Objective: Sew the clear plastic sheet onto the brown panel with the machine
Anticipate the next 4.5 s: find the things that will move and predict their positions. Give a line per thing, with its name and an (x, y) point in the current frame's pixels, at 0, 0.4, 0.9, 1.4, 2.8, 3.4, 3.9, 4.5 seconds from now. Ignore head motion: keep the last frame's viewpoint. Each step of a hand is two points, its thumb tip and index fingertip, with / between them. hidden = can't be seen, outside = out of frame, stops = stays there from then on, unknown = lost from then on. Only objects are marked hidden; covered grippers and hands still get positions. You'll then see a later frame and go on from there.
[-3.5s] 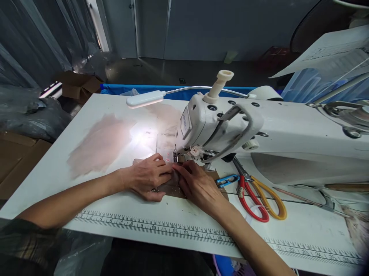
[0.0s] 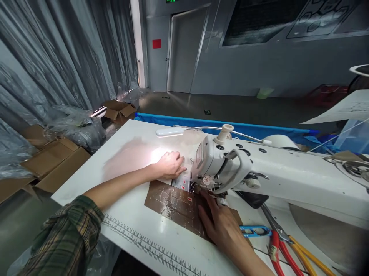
sheer pinkish translucent sheet: hidden hidden (136, 161) (152, 191) (169, 194) (176, 205) stops
right hand: (203, 205)/(198, 191) (201, 203)/(198, 190) (201, 199)/(197, 190) (200, 199)/(196, 189) (191, 200)/(194, 213) (191, 203)/(191, 205) stops

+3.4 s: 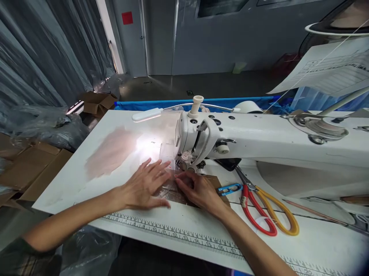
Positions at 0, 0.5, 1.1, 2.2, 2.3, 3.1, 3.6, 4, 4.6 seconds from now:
left hand: (169, 200)/(171, 172) (169, 142)/(174, 141) (168, 212)/(178, 173) (169, 183)/(165, 182) (169, 187)/(165, 183) (166, 186)/(165, 188) (167, 188)/(162, 187) (164, 184)/(160, 188) (164, 185)/(161, 187)
right hand: (177, 179)/(178, 181) (180, 179)/(180, 181) (179, 181)/(177, 181) (178, 180)/(169, 172) (178, 182)/(168, 172) (181, 180)/(170, 171) (178, 181)/(170, 173) (178, 180)/(169, 171) (181, 182)/(169, 175)

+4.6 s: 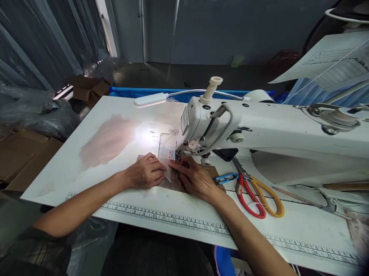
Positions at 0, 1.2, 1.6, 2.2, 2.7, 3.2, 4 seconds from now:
left hand: (165, 174)/(162, 177) (165, 163)/(166, 160) (168, 167)/(170, 158) (170, 167)/(173, 157) (172, 165)/(175, 155) (172, 166)/(175, 156) (173, 166)/(174, 165)
right hand: (181, 171)/(169, 165) (182, 178)/(168, 174) (182, 178)/(168, 174) (182, 175)/(171, 171) stops

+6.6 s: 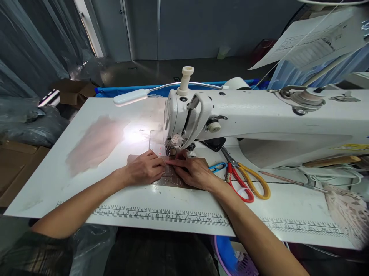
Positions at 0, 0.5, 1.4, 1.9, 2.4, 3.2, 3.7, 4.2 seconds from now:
sheer pinkish translucent sheet: (162, 165) (163, 159) (159, 148) (156, 141) (155, 139) (161, 122) (156, 119) hidden
left hand: (164, 170)/(162, 171) (162, 172)/(164, 171) (164, 169)/(164, 160) (165, 170)/(165, 152) (164, 168)/(165, 151) (165, 117)/(163, 118) (160, 124)/(157, 123) (133, 146)/(135, 135)
right hand: (176, 166)/(166, 161) (176, 166)/(166, 161) (174, 165)/(166, 158) (182, 156)/(176, 158) (181, 154)/(184, 154) (182, 155)/(184, 155) (179, 161)/(174, 153) (176, 159)/(173, 149)

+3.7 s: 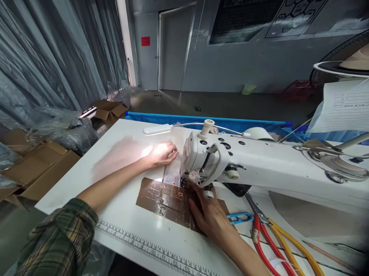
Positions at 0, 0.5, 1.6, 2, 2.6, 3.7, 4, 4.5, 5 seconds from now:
sheer pinkish translucent sheet: hidden (137, 166) (157, 208) (155, 208) (156, 218) (156, 222) (152, 212) (156, 214) (149, 217)
left hand: (177, 154)/(175, 151) (149, 169)/(152, 159) (156, 202)/(162, 201) (150, 183)/(153, 177) (165, 201)/(167, 199) (162, 199)/(145, 198) (156, 188)/(141, 188) (158, 202)/(144, 194) (160, 200)/(156, 201)
right hand: (193, 197)/(188, 186) (190, 193)/(187, 181) (190, 191)/(186, 182) (189, 193)/(187, 183) (168, 230)/(162, 199) (179, 214)/(173, 214) (210, 203)/(209, 209) (171, 205)/(171, 204) (219, 204)/(218, 189)

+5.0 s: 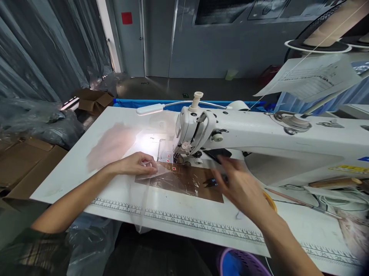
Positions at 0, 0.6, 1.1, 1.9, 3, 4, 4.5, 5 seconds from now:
sheer pinkish translucent sheet: (150, 188) (165, 170) (166, 173) (168, 172) (169, 172) (170, 174) (169, 174) (167, 173)
left hand: (159, 173)/(155, 175) (164, 155)/(160, 157) (165, 165)/(169, 160) (168, 177)/(170, 176) (167, 178)/(168, 178) (169, 178)/(169, 179) (168, 178)/(169, 179) (167, 166)/(169, 166)
right hand: (208, 169)/(207, 159) (181, 165)/(181, 169) (178, 167)/(178, 167) (184, 173)/(177, 171) (182, 175)/(172, 167) (182, 175)/(172, 168) (183, 179)/(171, 175) (183, 182)/(171, 177)

